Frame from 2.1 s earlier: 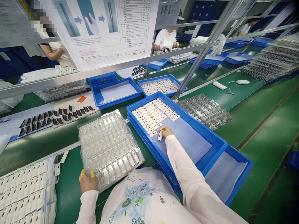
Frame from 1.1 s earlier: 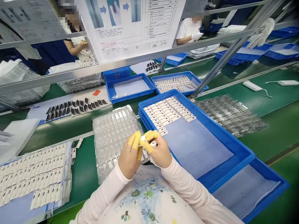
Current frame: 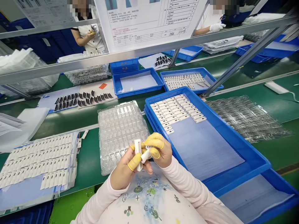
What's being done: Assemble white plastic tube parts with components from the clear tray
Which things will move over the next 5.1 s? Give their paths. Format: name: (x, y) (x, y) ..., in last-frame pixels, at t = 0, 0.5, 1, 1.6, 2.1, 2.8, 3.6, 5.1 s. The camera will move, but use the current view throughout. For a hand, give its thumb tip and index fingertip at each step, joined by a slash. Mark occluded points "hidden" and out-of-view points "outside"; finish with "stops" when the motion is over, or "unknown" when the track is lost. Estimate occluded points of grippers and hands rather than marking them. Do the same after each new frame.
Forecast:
white plastic tube housing: (138, 153) (137, 152) (144, 158) (148, 172) (148, 175) (140, 154) (138, 157) (141, 159)
white plastic tube housing: (146, 156) (146, 152) (152, 149) (157, 171) (156, 175) (153, 148) (149, 156) (151, 157)
left hand: (140, 152)/(146, 149) (137, 152)/(143, 147) (146, 165)/(148, 152) (151, 176)/(154, 161) (149, 174)/(154, 159) (144, 160)/(142, 150) (137, 155)/(142, 149) (139, 157)/(136, 147)
right hand: (151, 153)/(144, 144) (148, 152)/(147, 146) (145, 154)/(143, 142) (150, 182)/(138, 160) (146, 184)/(137, 164) (148, 156)/(151, 150) (152, 147)/(145, 149) (150, 147)/(145, 146)

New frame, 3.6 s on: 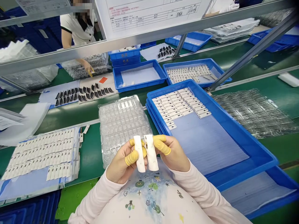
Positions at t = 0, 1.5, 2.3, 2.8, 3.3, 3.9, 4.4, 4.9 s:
white plastic tube housing: (139, 154) (138, 157) (131, 146) (129, 144) hidden (130, 143) (133, 148) (137, 149)
white plastic tube housing: (151, 152) (150, 155) hidden hidden (153, 163) (140, 141) (139, 147) (142, 145)
left hand: (138, 152)/(143, 146) (140, 154)/(137, 143) (131, 137)/(134, 126) (129, 139)/(133, 129) (130, 138)/(129, 127) (131, 136)/(129, 135) (137, 147)/(135, 143) (135, 147)/(134, 146)
right hand: (154, 144)/(146, 145) (152, 144)/(146, 142) (144, 127)/(142, 129) (143, 128)/(142, 129) (147, 168)/(155, 169) (139, 141)/(138, 134) (140, 144)/(138, 144) (145, 137)/(144, 136)

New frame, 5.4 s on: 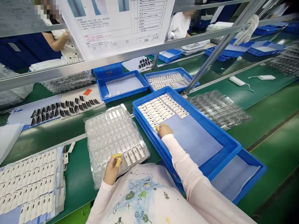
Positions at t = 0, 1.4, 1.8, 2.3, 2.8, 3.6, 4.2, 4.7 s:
white plastic tube housing: (158, 129) (134, 173) (130, 169) (135, 194) (138, 181) (132, 180) (121, 169) (122, 168)
white plastic tube housing: (156, 126) (144, 174) (138, 165) (144, 192) (147, 182) (142, 179) (139, 161) (136, 163)
left hand: (122, 157)/(121, 156) (142, 185)/(145, 163) (138, 178)/(138, 159) (138, 185)/(139, 172) (137, 176)/(141, 166) (137, 179)/(137, 166) (127, 173)/(126, 160) (125, 170)/(129, 150)
right hand: (157, 127)/(159, 127) (138, 160)/(139, 152) (137, 183)/(131, 154) (142, 197)/(131, 182) (141, 164)/(149, 172) (138, 186)/(133, 168) (138, 155)/(138, 155) (137, 152)/(134, 155)

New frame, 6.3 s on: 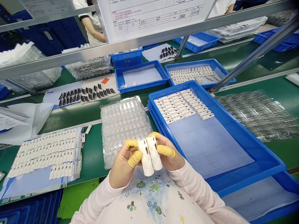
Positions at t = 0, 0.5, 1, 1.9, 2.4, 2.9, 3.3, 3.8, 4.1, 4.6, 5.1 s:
white plastic tube housing: (146, 157) (143, 154) (137, 149) (130, 145) (130, 146) (116, 157) (113, 155) (120, 153) (125, 153) (130, 150) (130, 150)
white plastic tube housing: (155, 153) (153, 151) hidden (140, 140) (133, 149) (129, 153) (128, 149) (130, 151) (133, 149) stops
left hand: (142, 151)/(142, 148) (138, 150)/(140, 141) (136, 139)/(136, 127) (130, 140)/(133, 130) (145, 157)/(140, 148) (129, 148)/(124, 136) (123, 146)/(122, 145) (126, 152)/(126, 147) (125, 152)/(125, 148) (106, 143)/(101, 141) (108, 142)/(107, 140)
right hand: (157, 148)/(149, 140) (154, 142)/(147, 138) (147, 128)/(140, 132) (144, 128)/(142, 130) (145, 134)/(145, 139) (142, 134)/(142, 138) (129, 148)/(129, 144) (131, 148)/(130, 148) (133, 146)/(132, 142) (203, 110)/(208, 108) (203, 113)/(208, 112)

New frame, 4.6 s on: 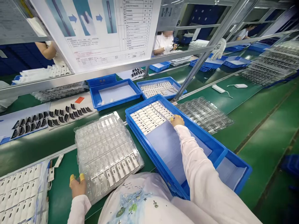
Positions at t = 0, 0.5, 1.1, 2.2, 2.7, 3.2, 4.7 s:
white plastic tube housing: (173, 121) (174, 122) (159, 131) (122, 177) (120, 190) (122, 199) (110, 184)
white plastic tube housing: (171, 118) (171, 119) (164, 123) (124, 176) (123, 189) (126, 195) (124, 175)
left hand: (83, 173)/(77, 171) (86, 170)/(84, 168) (106, 154)/(105, 146) (128, 187)/(128, 164) (125, 199)/(126, 176) (128, 196)/(131, 177) (121, 184)/(117, 172)
right hand: (170, 117)/(173, 115) (171, 119)/(174, 118) (157, 121)/(161, 124) (119, 177)/(126, 164) (119, 205)/(109, 176) (120, 203)/(108, 188) (124, 185)/(125, 172)

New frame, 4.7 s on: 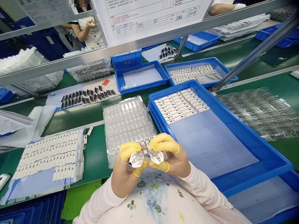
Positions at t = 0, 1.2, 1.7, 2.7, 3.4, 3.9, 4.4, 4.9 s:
white plastic tube housing: (137, 159) (139, 156) (141, 155) (144, 160) (144, 158) (140, 146) (138, 141) (125, 149)
white plastic tube housing: (156, 156) (154, 150) (152, 155) (155, 158) (156, 156) (150, 141) (148, 138) (139, 144)
left hand: (145, 162)/(143, 151) (139, 160)/(143, 147) (139, 156)/(145, 142) (139, 158)/(139, 150) (142, 154)/(138, 139) (135, 137)/(135, 133) (130, 137)/(133, 127) (121, 140)/(122, 137)
right hand: (150, 164)/(153, 153) (154, 145)/(153, 144) (153, 141)/(152, 151) (156, 141)/(153, 147) (154, 142)/(150, 144) (146, 130)/(142, 133) (146, 129)/(145, 132) (138, 134)/(135, 139)

